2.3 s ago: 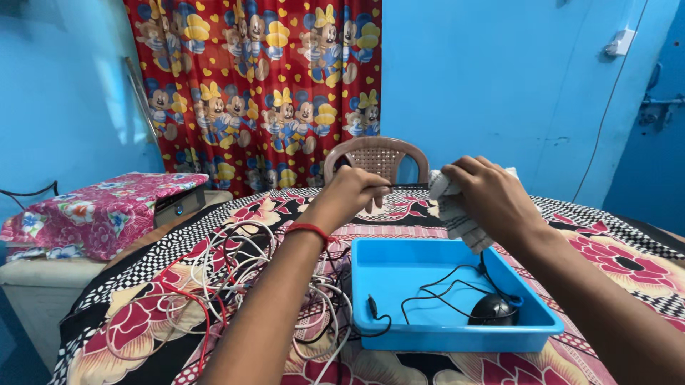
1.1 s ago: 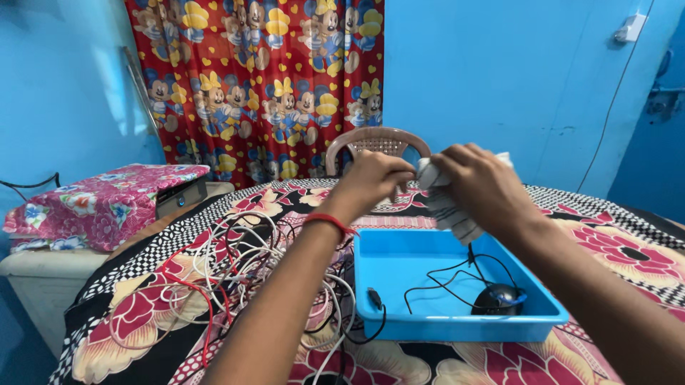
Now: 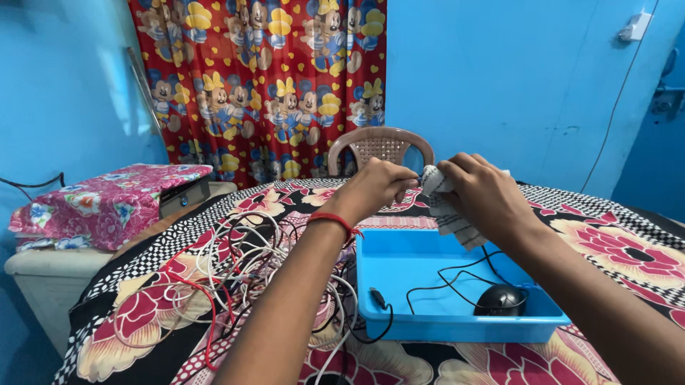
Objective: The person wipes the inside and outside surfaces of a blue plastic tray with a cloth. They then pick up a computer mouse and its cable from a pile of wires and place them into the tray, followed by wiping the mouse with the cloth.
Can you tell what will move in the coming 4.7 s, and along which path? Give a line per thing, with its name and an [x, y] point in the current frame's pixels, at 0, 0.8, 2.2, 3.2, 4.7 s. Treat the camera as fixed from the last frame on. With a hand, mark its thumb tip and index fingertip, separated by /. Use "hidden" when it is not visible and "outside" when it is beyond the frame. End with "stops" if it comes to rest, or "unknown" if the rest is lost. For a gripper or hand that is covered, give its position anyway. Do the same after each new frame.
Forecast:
white striped cloth: [449, 207] [447, 208] [452, 205] [436, 198] [461, 196]
left hand: [414, 184]/[415, 182] [394, 183]/[398, 181] [396, 181]/[401, 174] [406, 182]/[411, 177] [396, 193]/[393, 157]
right hand: [445, 196]/[440, 167] [445, 197]/[441, 167] [447, 196]/[446, 164] [439, 195]/[433, 163] [459, 196]/[456, 166]

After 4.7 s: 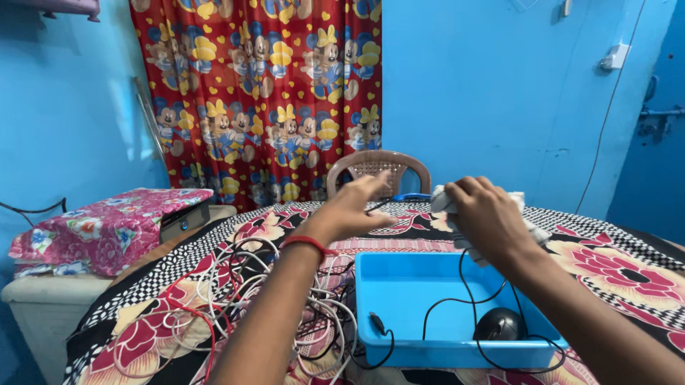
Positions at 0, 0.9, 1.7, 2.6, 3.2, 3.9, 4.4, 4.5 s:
white striped cloth: [454, 216] [448, 224] [461, 234] [458, 229] [451, 235] [439, 219] [414, 234] [419, 234]
left hand: [390, 214]/[387, 179] [394, 200]/[399, 195] [376, 211]/[381, 205] [389, 205]/[392, 196] [411, 211]/[411, 210] [399, 200]/[403, 195] stops
right hand: [452, 217]/[448, 187] [443, 212]/[434, 185] [457, 216]/[449, 195] [457, 214]/[444, 187] [452, 216]/[438, 188] [442, 204]/[427, 176] [402, 214]/[405, 171] [410, 215]/[412, 176]

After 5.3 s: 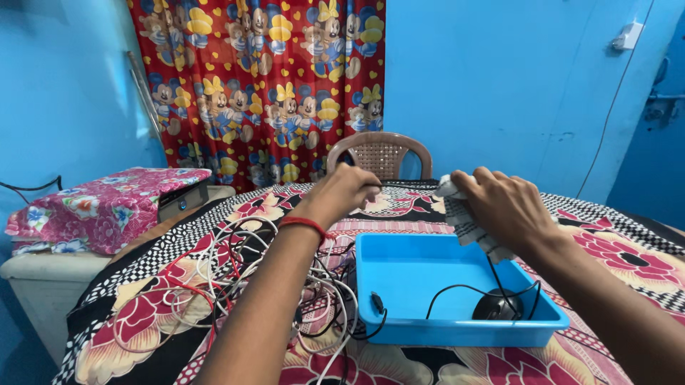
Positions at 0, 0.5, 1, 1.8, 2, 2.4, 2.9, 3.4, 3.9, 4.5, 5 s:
white striped cloth: [462, 217] [450, 213] [445, 214] [447, 215] [480, 212] [447, 212] [455, 208] [452, 209] [469, 208] [451, 212] [464, 213]
black mouse cable: [410, 185] [419, 187] [419, 181] [421, 174] [416, 174] [421, 178] [422, 180] [419, 179] [426, 171] [429, 171] [428, 177]
left hand: [380, 189]/[382, 185] [412, 190]/[413, 188] [407, 181]/[415, 181] [415, 177]/[416, 176] [380, 177]/[377, 173] [413, 189]/[416, 181] [405, 181]/[408, 178] [408, 185]/[410, 180] [411, 175]/[413, 175] [423, 175]/[426, 170] [412, 177]/[414, 173]
right hand: [469, 193]/[457, 174] [451, 193]/[437, 169] [453, 190]/[438, 165] [455, 187]/[437, 164] [478, 186]/[461, 163] [454, 185]/[438, 163] [462, 183]/[445, 161] [459, 188]/[440, 159] [472, 184]/[454, 157] [463, 184]/[447, 158] [470, 186]/[453, 163]

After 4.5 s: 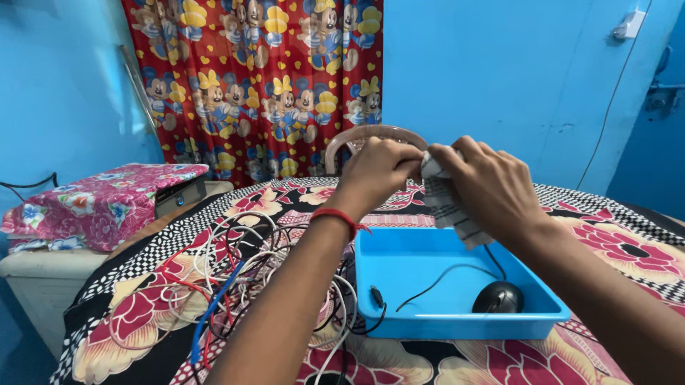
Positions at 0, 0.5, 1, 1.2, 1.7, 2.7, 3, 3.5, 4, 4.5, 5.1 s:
white striped cloth: [444, 202] [457, 203] [446, 199] [462, 201] [452, 200] [463, 202] [467, 204] [453, 206] [458, 206] [450, 208] [464, 208]
black mouse cable: [422, 160] [420, 167] [420, 166] [414, 167] [414, 164] [422, 171] [418, 168] [417, 170] [419, 174] [423, 168] [416, 174]
left hand: [415, 164]/[418, 159] [404, 167]/[407, 162] [409, 175]/[411, 169] [393, 169]/[396, 166] [401, 166]/[405, 163] [409, 174]/[412, 169] [395, 167]/[398, 163] [402, 170]/[407, 167] [403, 189]/[407, 180] [413, 173]/[417, 166] [396, 177]/[402, 170]

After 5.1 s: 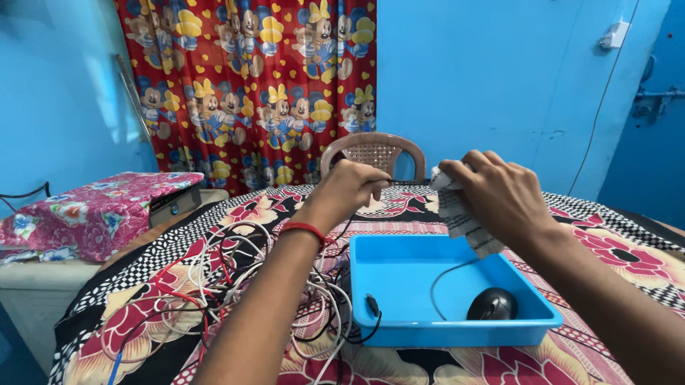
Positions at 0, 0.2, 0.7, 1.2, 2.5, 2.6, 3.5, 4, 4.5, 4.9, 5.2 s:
white striped cloth: [458, 214] [440, 208] [441, 216] [440, 213] [439, 216] [444, 213] [450, 215] [449, 219] [450, 222] stops
black computer mouse: [492, 305] [492, 305] [492, 305] [492, 305] [501, 299] [494, 297] [486, 303] [489, 302] [498, 296] [491, 296] [478, 298]
left hand: [390, 184]/[396, 176] [400, 181]/[406, 174] [407, 191]/[413, 187] [403, 181]/[408, 172] [393, 185]/[407, 181] [397, 183]/[407, 180] [389, 184]/[396, 179] [388, 185]/[391, 182] [386, 185]/[403, 181] [392, 185]/[401, 182] [383, 190]/[394, 186]
right hand: [455, 186]/[438, 162] [446, 187]/[431, 166] [447, 190]/[430, 167] [445, 188]/[428, 162] [444, 189]/[429, 167] [448, 190]/[433, 166] [451, 193]/[435, 168] [448, 198]/[433, 171] [450, 197]/[437, 169] [451, 196]/[437, 169] [449, 201]/[436, 177]

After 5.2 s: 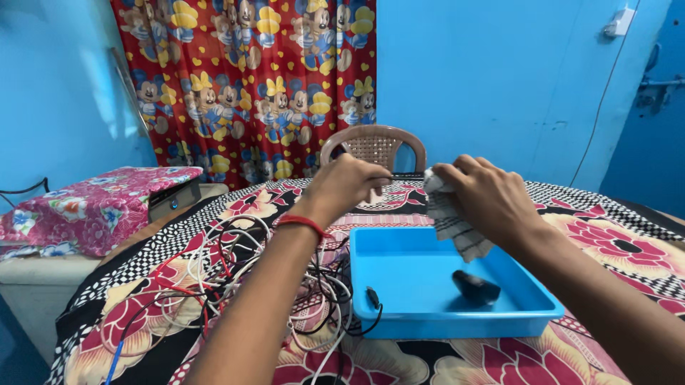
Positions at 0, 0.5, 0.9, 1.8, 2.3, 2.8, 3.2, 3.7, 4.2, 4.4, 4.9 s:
white striped cloth: [449, 215] [445, 215] [478, 223] [451, 203] [463, 144] [437, 122] [385, 133] [397, 133] [453, 108] [414, 137] [460, 120]
black computer mouse: [476, 288] [482, 288] [456, 251] [428, 235] [439, 167] [420, 163] [400, 147] [372, 123] [424, 144] [394, 140] [433, 158]
black mouse cable: [408, 176] [418, 179] [408, 182] [424, 147] [405, 88] [383, 139] [332, 133] [348, 120] [369, 104] [372, 112] [404, 121]
left hand: [381, 181]/[393, 176] [412, 187]/[410, 186] [357, 184]/[362, 181] [417, 175]/[423, 161] [467, 189]/[447, 143] [412, 128]/[435, 124] [363, 109]/[398, 109] [356, 95]/[385, 96] [414, 95]/[431, 98] [388, 102]/[409, 101] [426, 116]/[439, 115]
right hand: [448, 191]/[434, 167] [443, 194]/[433, 170] [473, 198]/[464, 175] [449, 165]/[460, 150] [466, 92]/[492, 108] [471, 81]/[447, 90] [394, 135]/[391, 118] [410, 148]/[406, 106] [458, 69]/[431, 60] [422, 123]/[417, 94] [460, 87]/[430, 78]

